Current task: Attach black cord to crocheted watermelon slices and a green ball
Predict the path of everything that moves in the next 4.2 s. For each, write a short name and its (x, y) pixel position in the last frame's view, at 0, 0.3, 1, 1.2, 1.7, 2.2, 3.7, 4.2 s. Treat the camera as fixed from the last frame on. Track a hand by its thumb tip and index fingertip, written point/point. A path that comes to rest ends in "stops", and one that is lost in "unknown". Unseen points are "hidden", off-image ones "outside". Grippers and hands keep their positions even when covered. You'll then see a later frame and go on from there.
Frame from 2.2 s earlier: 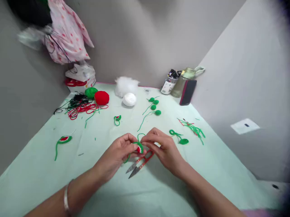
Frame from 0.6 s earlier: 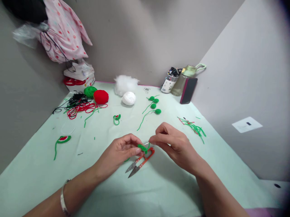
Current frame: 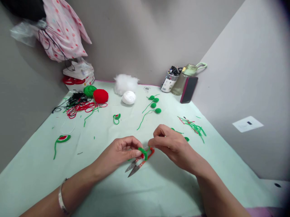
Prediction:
crocheted watermelon slice: (143, 153) (144, 158) (142, 153) (141, 152) (140, 151) (138, 152) (134, 151) (135, 159)
metal yarn needle: (147, 148) hidden hidden hidden (143, 147) hidden (153, 129) hidden
left hand: (143, 152)/(142, 152) (144, 154)/(142, 154) (143, 147)/(139, 149) (143, 150)/(139, 148) (142, 150)/(140, 148) (141, 147)/(141, 150) (138, 138)/(140, 145) (143, 145)/(141, 150)
right hand: (157, 141)/(151, 149) (151, 147)/(146, 152) (144, 148)/(137, 148) (146, 145)/(140, 148) (147, 147)/(142, 148) (148, 147)/(140, 150) (150, 129)/(152, 133) (146, 133)/(146, 137)

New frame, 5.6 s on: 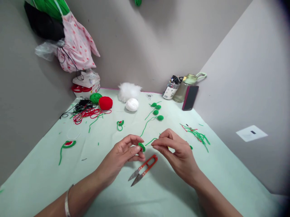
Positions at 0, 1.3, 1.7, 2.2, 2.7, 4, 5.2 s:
crocheted watermelon slice: (141, 147) (142, 151) (143, 153) (142, 151) (143, 151) (142, 155) (141, 154)
left hand: (141, 146)/(143, 144) (142, 148)/(144, 149) (144, 151)/(145, 152) (143, 150)/(144, 150) (143, 150)/(144, 151) stops
right hand: (157, 145)/(152, 147) (157, 147)/(152, 150) (154, 147)/(150, 150) (157, 149)/(153, 153) (158, 150)/(153, 154) (149, 149)/(144, 149) (157, 148)/(154, 152)

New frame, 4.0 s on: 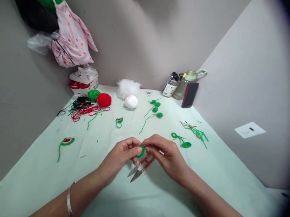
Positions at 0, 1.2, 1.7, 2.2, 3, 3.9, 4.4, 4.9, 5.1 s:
crocheted watermelon slice: (141, 151) (140, 150) (139, 150) (139, 151) (137, 153) (138, 151) (138, 143) (135, 141) (135, 141)
metal yarn needle: hidden (149, 146) (147, 146) (145, 146) hidden (168, 122) (166, 121) (147, 143) (145, 143)
left hand: (143, 147)/(143, 150) (142, 145)/(144, 150) (141, 144)/(142, 147) (142, 145)/(144, 148) (143, 149)/(142, 152) (142, 145)/(141, 147) (139, 141)/(141, 144) (138, 142)/(138, 142) (138, 142)/(138, 142)
right hand: (148, 146)/(142, 146) (156, 145)/(153, 148) (157, 146)/(151, 149) (154, 148)/(150, 152) (150, 149)/(141, 150) (170, 127)/(168, 130) (167, 125)/(165, 127) (153, 143)/(149, 144) (153, 145)/(149, 146)

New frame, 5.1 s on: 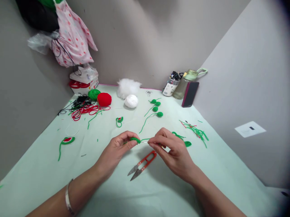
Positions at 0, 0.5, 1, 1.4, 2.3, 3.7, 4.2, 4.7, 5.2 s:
crocheted watermelon slice: (135, 140) (135, 142) (139, 146) (137, 144) (137, 147) (127, 136) (128, 134) (129, 135) (130, 137)
orange thread snips: (142, 165) (142, 165) (142, 165) (142, 165) (142, 165) (141, 168) (144, 138) (143, 139) (141, 139)
left hand: (138, 141)/(138, 141) (139, 141)/(139, 141) (142, 147)/(141, 147) (141, 144)/(141, 144) (143, 150)/(143, 153) (133, 137)/(131, 139) (131, 135)/(131, 133) (132, 136)/(133, 133) (133, 138)/(135, 136)
right hand: (153, 144)/(149, 145) (152, 144)/(148, 147) (147, 146)/(147, 152) (147, 146)/(142, 139) (142, 149)/(145, 151) (151, 171)/(146, 166) (150, 143)/(146, 144) (147, 140)/(144, 146) (145, 140)/(141, 145)

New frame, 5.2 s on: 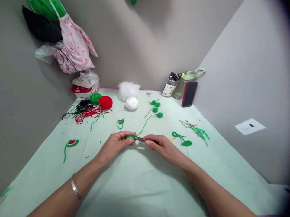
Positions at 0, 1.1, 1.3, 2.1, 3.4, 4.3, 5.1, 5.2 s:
crocheted watermelon slice: (131, 138) (105, 132) (100, 131) stops
crocheted watermelon slice: (121, 122) (121, 122) (121, 122) (121, 122) (141, 140) stops
orange thread snips: (142, 140) (137, 161) stops
left hand: (134, 139)/(136, 137) (119, 132)/(121, 128) (131, 140)/(134, 134) (140, 145)/(138, 150) (138, 139)/(138, 142) (140, 142)/(139, 141) (141, 143)/(136, 146) (142, 143)/(137, 146)
right hand: (146, 140)/(143, 146) (144, 135)/(140, 137) (139, 136)/(138, 138) (142, 142)/(143, 144) (146, 140)/(142, 139) (147, 144)/(140, 141) (145, 145)/(145, 142) (145, 145)/(145, 145)

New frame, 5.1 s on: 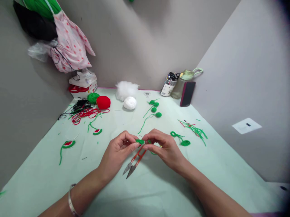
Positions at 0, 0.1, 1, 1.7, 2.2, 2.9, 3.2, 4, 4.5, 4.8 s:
crocheted watermelon slice: (140, 142) (140, 142) (138, 143) (138, 146) (139, 148) (141, 147) (138, 145) (133, 139) stops
metal yarn needle: hidden hidden hidden (146, 142) (146, 142) (142, 143) (145, 139) (152, 131) (150, 135) (145, 133)
left hand: (139, 143)/(134, 146) (140, 143)/(135, 146) (140, 145)/(139, 143) (140, 145)/(140, 146) (142, 147)/(142, 149) (142, 145)/(141, 147) (140, 143)/(140, 146) (135, 138)/(135, 139) (135, 137)/(135, 138) (137, 142)/(136, 137)
right hand: (143, 145)/(143, 142) (143, 145)/(143, 145) (144, 144)/(140, 144) (153, 136)/(148, 139) (153, 136)/(148, 141) (147, 146)/(140, 143) (147, 150)/(137, 149) (154, 139)/(153, 142) (152, 142)/(151, 144) (151, 139)/(142, 139)

